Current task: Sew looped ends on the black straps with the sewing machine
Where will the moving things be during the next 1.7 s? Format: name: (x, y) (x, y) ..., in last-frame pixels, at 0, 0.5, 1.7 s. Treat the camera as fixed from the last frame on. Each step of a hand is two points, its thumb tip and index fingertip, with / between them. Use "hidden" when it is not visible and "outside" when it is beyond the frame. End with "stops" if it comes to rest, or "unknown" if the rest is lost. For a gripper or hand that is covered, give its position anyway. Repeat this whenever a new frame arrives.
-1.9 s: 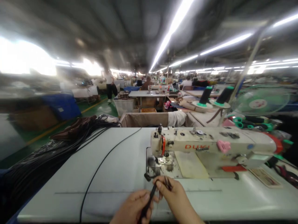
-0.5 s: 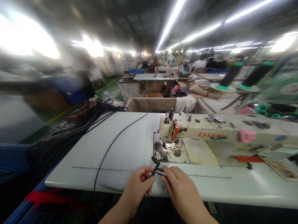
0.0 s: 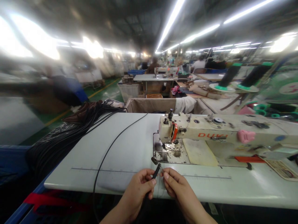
pink-handled thread snips: (165, 174) (165, 185) (165, 177)
right hand: (163, 171)/(161, 177) (169, 181)/(158, 173) (165, 178)/(163, 173)

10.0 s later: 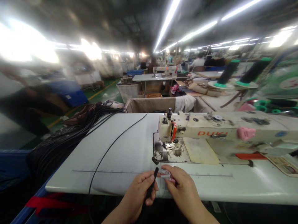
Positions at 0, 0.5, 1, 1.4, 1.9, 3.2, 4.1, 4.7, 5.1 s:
left hand: (158, 173)/(159, 177) (157, 174)/(159, 177) (154, 177)/(159, 173) (154, 177)/(159, 174) (156, 178)/(159, 177) (156, 177)/(159, 175) (160, 182)/(157, 171) (159, 181)/(158, 172) (157, 177)/(157, 173)
right hand: (168, 175)/(162, 168) (168, 175)/(164, 171) (164, 177)/(163, 175) (164, 177)/(164, 176) (162, 178)/(162, 178) (164, 178)/(163, 176) (164, 177)/(164, 178) (167, 173)/(167, 172) (166, 174)/(166, 173)

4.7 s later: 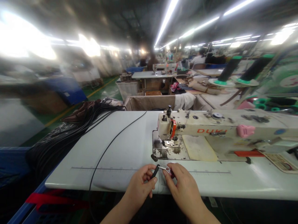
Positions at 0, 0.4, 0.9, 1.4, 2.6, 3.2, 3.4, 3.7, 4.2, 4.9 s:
black strap: (155, 172) (154, 172) (154, 169) (153, 173) (155, 172) (156, 173) (158, 174) (160, 175) (160, 176) (157, 169)
pink-handled thread snips: (167, 170) (166, 172) (166, 170) (164, 172) (167, 173) (163, 181) (165, 183) (165, 181) (168, 177) (172, 170)
left hand: (159, 178)/(157, 168) (156, 174)/(156, 170) (155, 169)/(155, 170) (156, 168)/(157, 172) (158, 169)/(158, 174) (161, 172)/(160, 177) (160, 172)/(159, 179) (160, 173)/(159, 180) (160, 173)/(160, 180) (159, 169)/(158, 172)
right hand: (166, 170)/(166, 168) (165, 171)/(165, 170) (166, 171)/(166, 169) (164, 173)/(164, 169) (162, 171)/(162, 177) (169, 176)/(159, 171) (168, 174)/(160, 173) (166, 177)/(162, 174) unknown

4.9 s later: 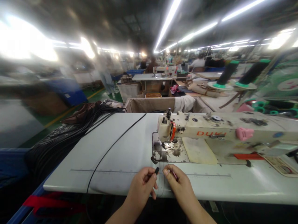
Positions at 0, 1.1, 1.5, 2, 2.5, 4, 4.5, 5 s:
pink-handled thread snips: (171, 173) (170, 177) (167, 180) (166, 172) (160, 172) (169, 171) (170, 171) (166, 172)
left hand: (158, 172)/(157, 174) (155, 171)/(154, 174) (159, 172)/(159, 171) (158, 172)/(159, 171) (160, 175)/(159, 177) (159, 177)/(162, 180) (157, 173)/(159, 177) (156, 170)/(157, 173)
right hand: (163, 170)/(164, 174) (162, 174)/(161, 178) (160, 176)/(160, 183) (163, 173)/(163, 172) (162, 175)/(162, 178) (162, 175)/(163, 178) (164, 176)/(166, 180) (164, 172)/(163, 174)

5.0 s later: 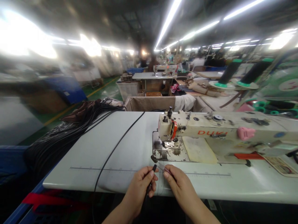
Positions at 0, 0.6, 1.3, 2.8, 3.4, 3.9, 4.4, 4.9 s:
black strap: (153, 171) (154, 172) (154, 171) (157, 178) (156, 175) stops
pink-handled thread snips: (166, 170) (164, 169) (166, 172) (168, 180) (170, 173) (165, 174) (172, 174) (174, 175)
left hand: (156, 168)/(157, 172) (157, 170)/(159, 173) (158, 172)/(155, 170) (164, 182)/(163, 183) (159, 178)/(157, 175) (160, 177)/(158, 174) (157, 175)/(158, 174) (158, 171)/(159, 176)
right hand: (165, 171)/(163, 173) (166, 170)/(163, 169) (165, 172)/(167, 175) (164, 177)/(161, 173) (165, 174)/(168, 174) (165, 174)/(168, 181) (166, 172)/(172, 179) (165, 172)/(164, 172)

